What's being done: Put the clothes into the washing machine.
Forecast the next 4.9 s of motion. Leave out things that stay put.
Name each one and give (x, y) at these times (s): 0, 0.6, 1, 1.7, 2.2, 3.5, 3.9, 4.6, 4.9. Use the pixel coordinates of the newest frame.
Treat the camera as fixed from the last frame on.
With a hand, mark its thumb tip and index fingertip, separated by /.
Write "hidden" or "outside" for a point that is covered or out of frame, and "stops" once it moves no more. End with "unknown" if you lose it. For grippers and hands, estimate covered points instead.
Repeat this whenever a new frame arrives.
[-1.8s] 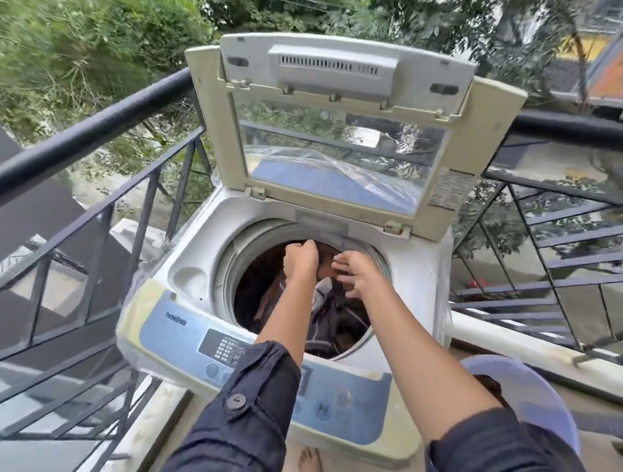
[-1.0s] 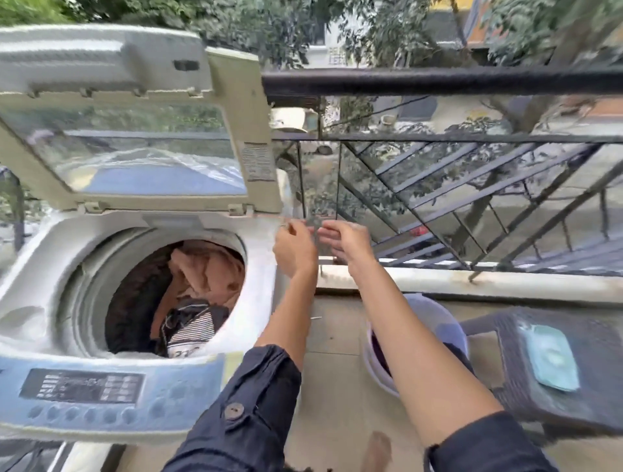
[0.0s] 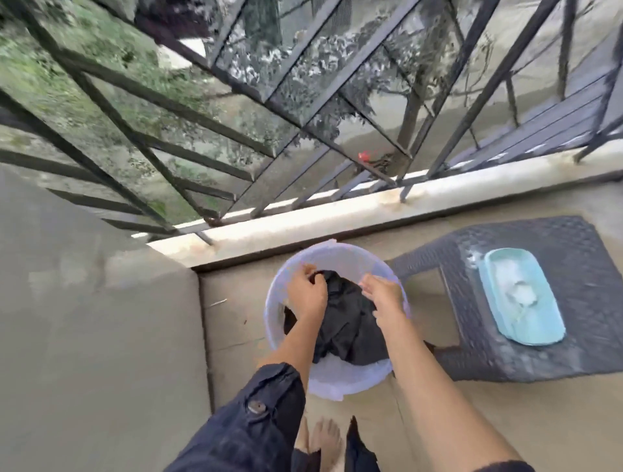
black shirt: (347, 321) (338, 317) (339, 310) (350, 294) (289, 297) outside outside outside outside
left hand: (314, 275)/(320, 269) (321, 290)/(306, 281) (317, 288)/(319, 295) (326, 226)/(328, 254) (152, 85)/(183, 180) unknown
right hand: (360, 279)/(355, 285) (328, 301)/(356, 304) (331, 295)/(341, 305) (364, 244)/(373, 255) (265, 135)/(322, 183) unknown

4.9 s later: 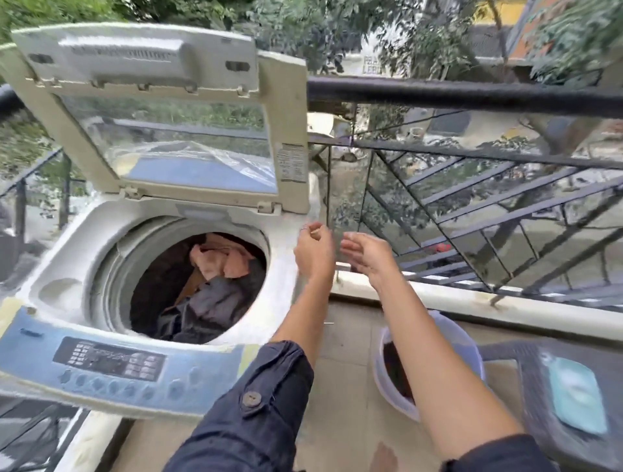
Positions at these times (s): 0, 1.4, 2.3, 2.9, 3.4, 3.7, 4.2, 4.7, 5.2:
dark brown garment: (394, 368) (405, 369) (442, 344) (484, 296) (408, 251) (310, 233) (207, 234) (195, 254) (188, 288)
left hand: (324, 226)/(326, 224) (407, 347)/(387, 339) (442, 316)/(437, 322) (476, 260)/(465, 278) (391, 210)/(381, 227) (286, 192)/(291, 210) (167, 194)/(180, 216) (150, 232)/(152, 229) (149, 241)/(161, 237)
right hand: (347, 236)/(344, 232) (430, 353)/(436, 373) (453, 324)/(453, 335) (505, 270)/(502, 282) (412, 221)/(429, 235) (303, 206)/(326, 216) (182, 206)/(206, 212) (176, 247)/(192, 242) (195, 258)/(207, 253)

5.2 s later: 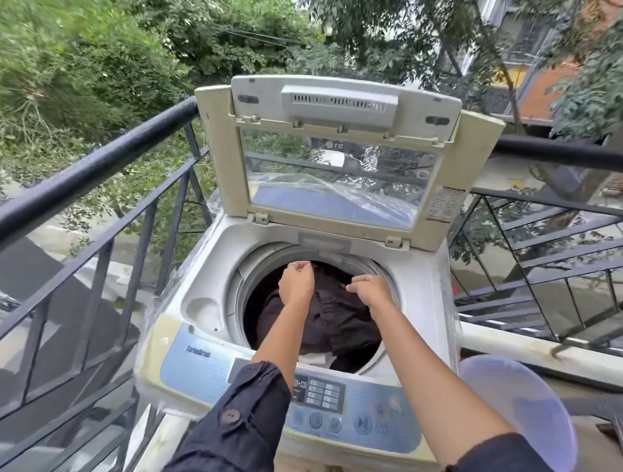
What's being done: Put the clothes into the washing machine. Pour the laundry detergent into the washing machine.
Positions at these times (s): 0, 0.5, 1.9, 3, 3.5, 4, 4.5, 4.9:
left hand: (305, 267)/(309, 263) (295, 256)/(302, 258) (301, 237)/(308, 252) (300, 253)/(310, 255) (358, 259)/(369, 264) (502, 320)/(510, 325) outside outside
right hand: (345, 287)/(350, 282) (342, 273)/(338, 274) (336, 246)/(337, 253) (347, 258)/(347, 264) (389, 275)/(387, 274) (535, 342)/(542, 344) outside outside

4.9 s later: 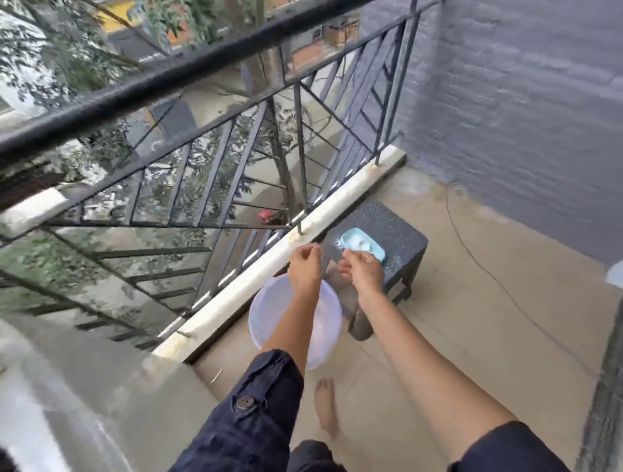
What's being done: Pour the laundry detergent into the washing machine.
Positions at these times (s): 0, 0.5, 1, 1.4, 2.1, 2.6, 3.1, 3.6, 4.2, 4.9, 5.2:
light blue detergent tub: (361, 243) (361, 243) (363, 249) (365, 251) (359, 221) (325, 224) (250, 286) (116, 369) outside outside outside
small pale green scoop: (364, 245) (364, 245) (366, 246) (366, 247) (360, 215) (324, 220) (246, 285) (100, 377) outside outside outside
left hand: (316, 249)/(323, 250) (350, 226)/(345, 222) (349, 228)/(337, 228) (345, 231)/(345, 234) (326, 205)/(329, 210) (281, 212)/(289, 217) (184, 305)/(202, 303) outside/(26, 430) outside outside outside
right hand: (346, 252)/(343, 256) (377, 244)/(375, 243) (375, 262)/(384, 264) (376, 259)/(384, 258) (384, 214)/(386, 215) (350, 213)/(351, 216) (270, 271)/(278, 263) (129, 348)/(141, 326) outside outside outside

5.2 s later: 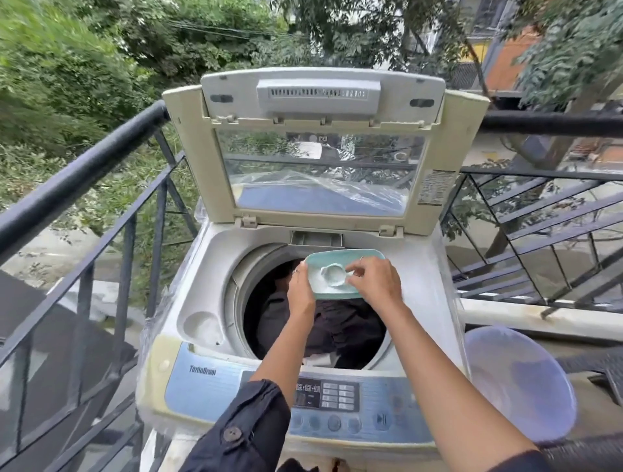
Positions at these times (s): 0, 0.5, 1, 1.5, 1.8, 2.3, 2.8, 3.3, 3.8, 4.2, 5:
light blue detergent tub: (341, 273) (328, 274) (325, 280) (320, 278) (316, 278) (318, 272) (316, 270) (316, 270) (315, 270) (315, 268) (330, 269)
small pale green scoop: (336, 275) (324, 269) (306, 281) (302, 281) (309, 256) (323, 225) (317, 223) (317, 222) (315, 220) (318, 224) (332, 270)
left hand: (309, 262)/(322, 268) (296, 262)/(311, 265) (290, 265)/(303, 266) (287, 261)/(297, 263) (282, 260)/(290, 263) (284, 257)/(292, 257) (286, 254)/(297, 259) (287, 253)/(297, 259) (286, 252)/(295, 259) (286, 252)/(295, 258) (299, 254)/(305, 255)
right hand: (349, 276)/(347, 266) (338, 273)/(331, 262) (314, 292)/(314, 282) (307, 286)/(309, 286) (318, 268)/(319, 267) (328, 230)/(333, 229) (324, 231)/(327, 224) (327, 237)/(325, 229) (325, 234)/(323, 227) (330, 232)/(329, 224) (342, 271)/(353, 256)

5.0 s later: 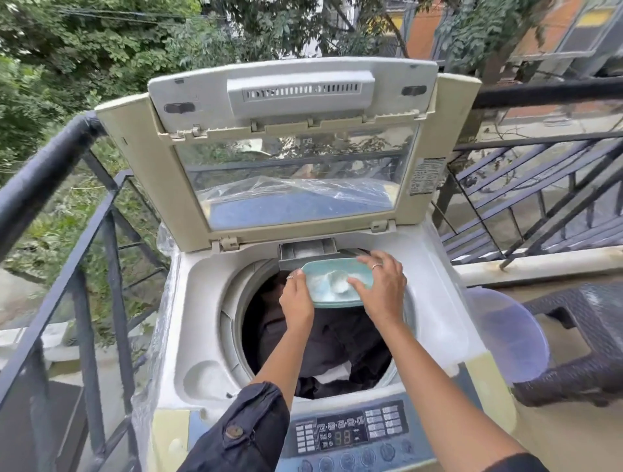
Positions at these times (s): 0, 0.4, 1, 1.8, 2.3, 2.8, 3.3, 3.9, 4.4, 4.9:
light blue detergent tub: (338, 282) (383, 277) (538, 302) outside outside outside stops
small pale green scoop: (340, 283) (382, 273) (537, 296) outside outside outside stops
left hand: (298, 272)/(303, 270) (338, 260)/(341, 271) (488, 272)/(491, 295) (619, 263)/(617, 268) (621, 284)/outside (595, 302)/(613, 301) (594, 302)/(607, 298) outside outside (514, 246)/(523, 253)
right hand: (349, 280)/(356, 262) (427, 272)/(427, 270) (583, 303)/(587, 308) outside outside outside outside outside outside (554, 255)/(542, 258)

